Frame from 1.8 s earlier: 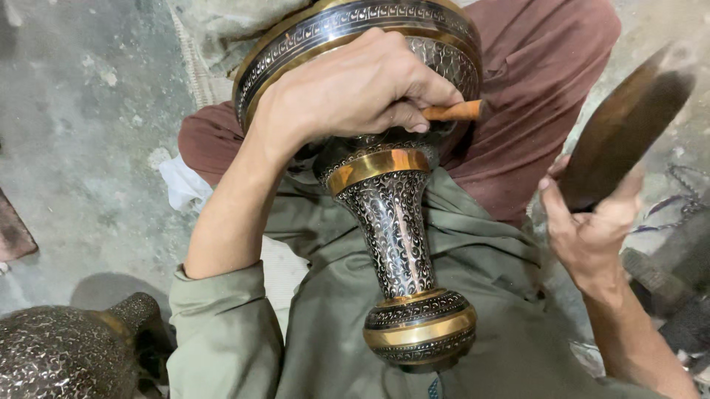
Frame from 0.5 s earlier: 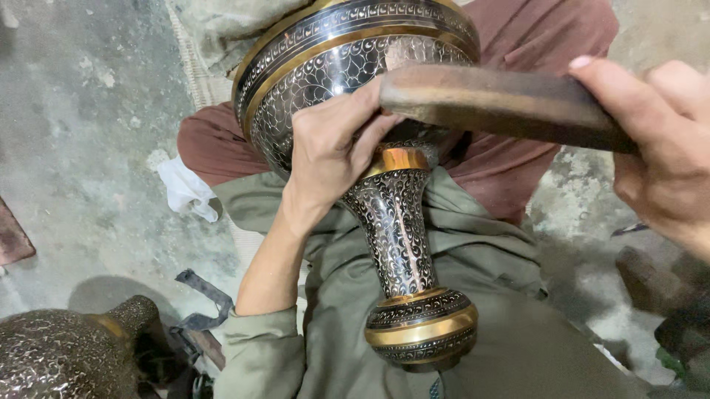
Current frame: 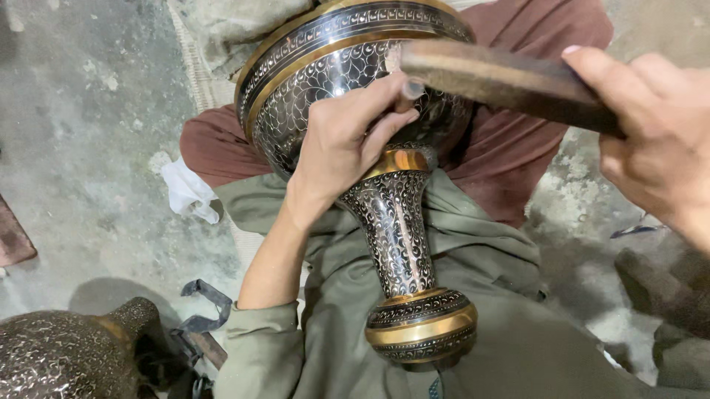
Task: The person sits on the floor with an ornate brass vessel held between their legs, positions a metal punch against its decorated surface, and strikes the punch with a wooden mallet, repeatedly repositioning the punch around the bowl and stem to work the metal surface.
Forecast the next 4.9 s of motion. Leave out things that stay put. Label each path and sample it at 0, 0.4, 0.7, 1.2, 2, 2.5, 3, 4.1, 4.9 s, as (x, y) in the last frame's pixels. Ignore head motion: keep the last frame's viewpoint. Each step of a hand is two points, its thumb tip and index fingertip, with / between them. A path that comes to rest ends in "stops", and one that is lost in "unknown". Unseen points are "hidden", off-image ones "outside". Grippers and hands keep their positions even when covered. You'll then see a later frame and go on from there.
orange-handled metal punch: (406, 95) (425, 107) (448, 121) (448, 145) (436, 120) (383, 119) (333, 118) (442, 143) (442, 150)
dark wooden mallet stick: (516, 84) (525, 118) (567, 166) (515, 176) (550, 136) (524, 124) (515, 109) (518, 173) (511, 178)
left hand: (409, 112)/(406, 86) (420, 125)/(440, 86) (432, 133)/(464, 111) (421, 143)/(457, 130) (418, 134)/(441, 107) (383, 133)/(380, 112) (363, 112)/(347, 97) (426, 143)/(455, 134) (414, 149)/(454, 140)
right hand: (604, 113)/(569, 54) (581, 152)/(596, 105) (542, 178)/(578, 148) (525, 195)/(542, 165) (564, 171)/(586, 126) (618, 149)/(599, 89) (578, 115)/(592, 84) (532, 196)/(553, 182) (510, 195)/(530, 177)

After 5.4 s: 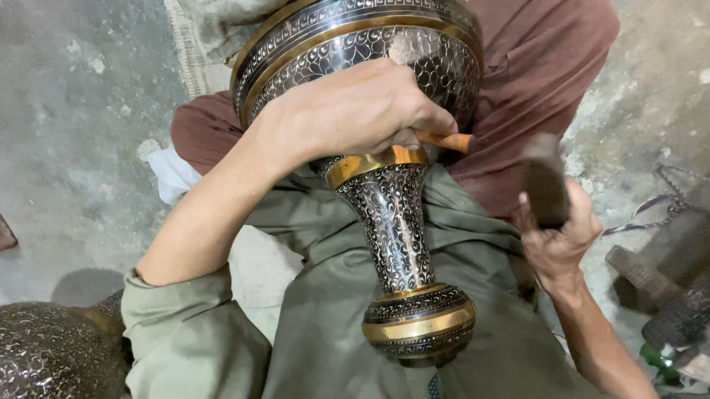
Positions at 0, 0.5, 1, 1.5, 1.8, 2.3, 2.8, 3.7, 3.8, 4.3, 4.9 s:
orange-handled metal punch: (442, 140) (440, 129) (397, 138) (360, 146) (334, 141) hidden hidden (426, 131) (424, 133) (412, 126) (377, 136)
dark wooden mallet stick: (545, 183) (565, 153) (519, 144) (460, 200) (506, 97) (467, 141) (498, 137) (567, 169) (508, 167) (586, 144) (507, 134)
left hand: (410, 142)/(455, 126) (415, 135)/(435, 123) (388, 138)/(395, 113) (382, 138)/(372, 125) (361, 127)/(329, 118) (361, 131)/(344, 126) (375, 139)/(370, 116) (395, 132)/(442, 118) (399, 130)/(443, 122) (393, 138)/(415, 114) (367, 135)/(363, 118)
right hand: (527, 194)/(560, 170) (549, 186)/(579, 159) (611, 170)/(609, 120) (622, 167)/(593, 118) (619, 115)/(593, 67) (617, 108)/(587, 65) (652, 125)/(617, 83) (521, 184)/(539, 171) (525, 181)/(547, 170) (558, 176)/(592, 141) (617, 159)/(611, 98)

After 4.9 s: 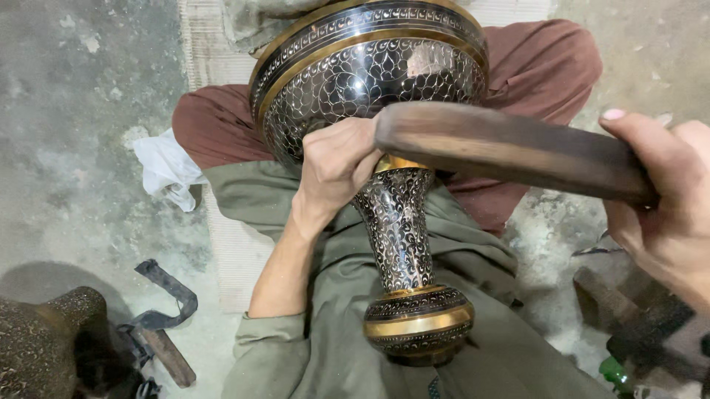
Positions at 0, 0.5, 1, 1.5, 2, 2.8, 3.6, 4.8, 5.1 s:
orange-handled metal punch: (400, 140) (374, 146) (350, 132) hidden hidden (435, 137) (398, 126) hidden hidden
dark wooden mallet stick: (516, 150) (474, 194) (518, 95) (484, 134) (522, 153) (531, 174) (516, 144) (467, 111) (491, 80)
left hand: (387, 140)/(388, 122) (387, 147)/(384, 138) (377, 125)/(355, 121) (378, 137)/(368, 123) (390, 129)/(390, 109) (414, 136)/(451, 129) (392, 138)/(404, 108) (365, 124)/(350, 122) (375, 112)/(358, 94)
right hand: (609, 178)/(611, 124) (618, 169)/(588, 129) (651, 112)/(612, 75) (640, 131)/(598, 89) (629, 181)/(613, 131) (530, 190)/(544, 179) (589, 184)/(597, 134) (608, 85)/(578, 34) (608, 94)/(584, 35)

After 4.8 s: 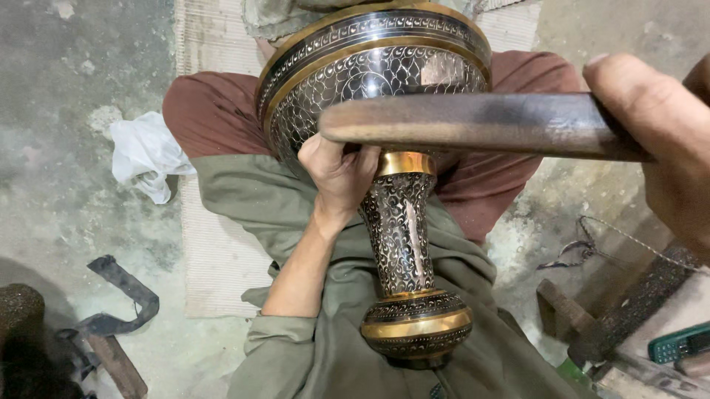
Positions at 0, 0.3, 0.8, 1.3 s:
dark wooden mallet stick: (488, 124) (512, 98) (516, 134) (550, 159)
left hand: (378, 128)/(365, 125) (393, 117)/(381, 98) (398, 124)/(404, 97) (419, 127)/(434, 94)
right hand: (617, 113)/(600, 66) (614, 121)/(604, 68) (620, 157)/(614, 113) (544, 198)/(572, 166)

